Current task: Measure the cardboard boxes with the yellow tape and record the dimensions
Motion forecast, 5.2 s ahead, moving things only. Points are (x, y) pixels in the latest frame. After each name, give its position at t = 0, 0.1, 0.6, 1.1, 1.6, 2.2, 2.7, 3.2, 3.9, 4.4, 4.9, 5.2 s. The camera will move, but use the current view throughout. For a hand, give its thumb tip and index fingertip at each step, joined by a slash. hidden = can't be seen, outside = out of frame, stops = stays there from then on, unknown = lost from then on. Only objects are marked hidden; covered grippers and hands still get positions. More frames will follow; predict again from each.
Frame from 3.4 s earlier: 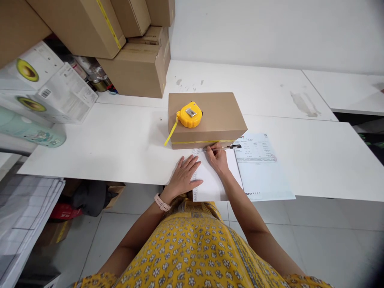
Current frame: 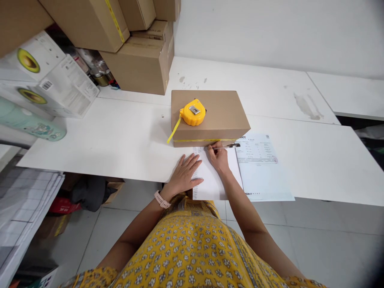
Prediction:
yellow tape measure: (194, 113) (194, 113) (194, 113) (194, 113) (194, 111) (195, 179) (162, 112) (157, 111) (167, 127) (219, 149) (218, 149) (193, 157)
black and clear pen: (225, 146) (225, 146) (228, 148) (231, 175) (247, 184) stops
right hand: (209, 146)/(212, 150) (209, 146)/(212, 150) (211, 146)/(213, 150) (232, 160)/(226, 151) (231, 158)/(225, 151) (215, 171)/(203, 174) (259, 102)/(261, 106) (237, 106)/(238, 108) (249, 87)/(251, 97) (212, 85)/(213, 92) (210, 87)/(211, 94) (249, 77)/(239, 87)

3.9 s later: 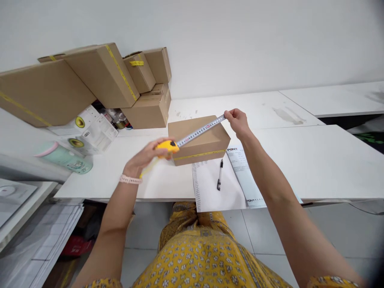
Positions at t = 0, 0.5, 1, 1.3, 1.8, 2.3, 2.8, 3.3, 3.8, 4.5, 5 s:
yellow tape measure: (167, 148) (212, 160) (212, 160) (188, 166) (165, 145) (201, 172) (205, 174) (192, 170) (194, 207) (189, 185) (190, 145)
small cardboard box with yellow tape strip: (198, 140) (198, 140) (198, 140) (198, 140) (199, 136) (200, 129) (200, 131) (201, 135) (198, 149) stops
left hand: (172, 154)/(177, 144) (217, 150)/(211, 153) (218, 149)/(214, 153) (194, 165)/(186, 156) (167, 143)/(163, 139) (207, 172)/(201, 164) (211, 174)/(205, 166) (200, 177)/(190, 161) (199, 224)/(200, 194) (195, 198)/(180, 160) (200, 161)/(198, 143)
right hand: (221, 113)/(226, 118) (198, 115)/(200, 120) (197, 117)/(199, 121) (219, 107)/(217, 113) (221, 116)/(222, 118) (218, 111)/(211, 110) (209, 117)/(201, 111) (205, 123)/(208, 113) (238, 155)/(234, 144) (223, 178)/(221, 182) (219, 175)/(221, 172)

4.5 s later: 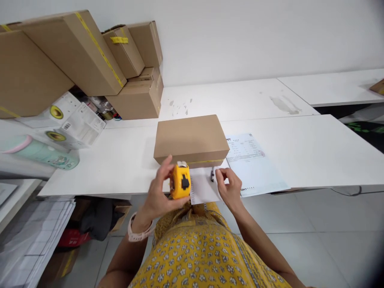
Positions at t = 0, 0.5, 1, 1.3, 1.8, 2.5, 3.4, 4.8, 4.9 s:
yellow tape measure: (181, 182) (183, 138) (196, 114) stops
small cardboard box with yellow tape strip: (191, 142) (192, 138) (202, 119) stops
black and clear pen: (213, 171) (216, 166) (215, 160) (216, 165) (208, 164) (210, 159) (206, 156) stops
left hand: (188, 194)/(171, 155) (194, 154)/(191, 136) (204, 131)/(203, 111) (200, 150)/(201, 135) (204, 186)/(198, 167) (209, 188)/(204, 172) (196, 177)/(197, 169) stops
right hand: (217, 172)/(215, 175) (214, 167)/(215, 165) (216, 168)/(215, 164) (218, 169)/(216, 165) (215, 172)/(213, 169) (210, 148)/(205, 155) (198, 157)/(203, 161) stops

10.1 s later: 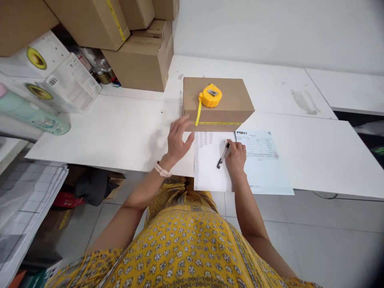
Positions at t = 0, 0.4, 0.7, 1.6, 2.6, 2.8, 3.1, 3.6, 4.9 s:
yellow tape measure: (211, 95) (212, 95) (219, 107) (157, 86) (170, 92) (170, 92) (190, 131) (224, 122) (226, 126)
black and clear pen: (223, 155) (241, 159) stops
left hand: (194, 132)/(194, 123) (215, 105)/(213, 86) (224, 113)/(222, 99) (155, 81)/(163, 83) (169, 86)/(175, 90) (170, 85)/(175, 88) (192, 138)/(201, 125) (233, 115)/(227, 119) (237, 126)/(224, 122)
right hand: (234, 151)/(227, 142) (232, 150)/(226, 143) (236, 143)/(232, 137) (261, 89)/(269, 94) (243, 92)/(245, 100) (244, 92)/(248, 99) (248, 67)/(250, 78) (235, 68)/(226, 79) unknown

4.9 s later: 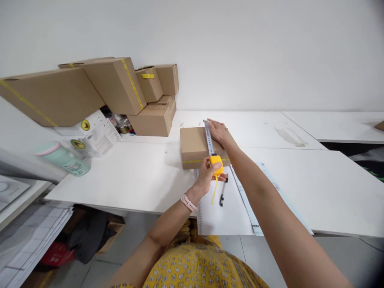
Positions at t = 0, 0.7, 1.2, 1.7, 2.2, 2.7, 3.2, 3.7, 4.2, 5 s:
yellow tape measure: (216, 165) (180, 146) (217, 179) (207, 180) (211, 181) (192, 196) (200, 232) (194, 209) (198, 144) (200, 144)
small cardboard box with yellow tape strip: (205, 147) (216, 146) (213, 141) (211, 141) (211, 140) (209, 156) stops
black and clear pen: (223, 190) (223, 190) (223, 190) (223, 190) (223, 190) (223, 190) (223, 190) (223, 190) (225, 194) (243, 201)
left hand: (223, 165)/(215, 161) (185, 147)/(178, 139) (225, 186)/(217, 171) (214, 184)/(210, 175) (218, 190)/(211, 175) (197, 209)/(194, 186) (202, 255)/(206, 217) (198, 226)/(196, 194) (201, 155)/(199, 134) (203, 151)/(199, 132)

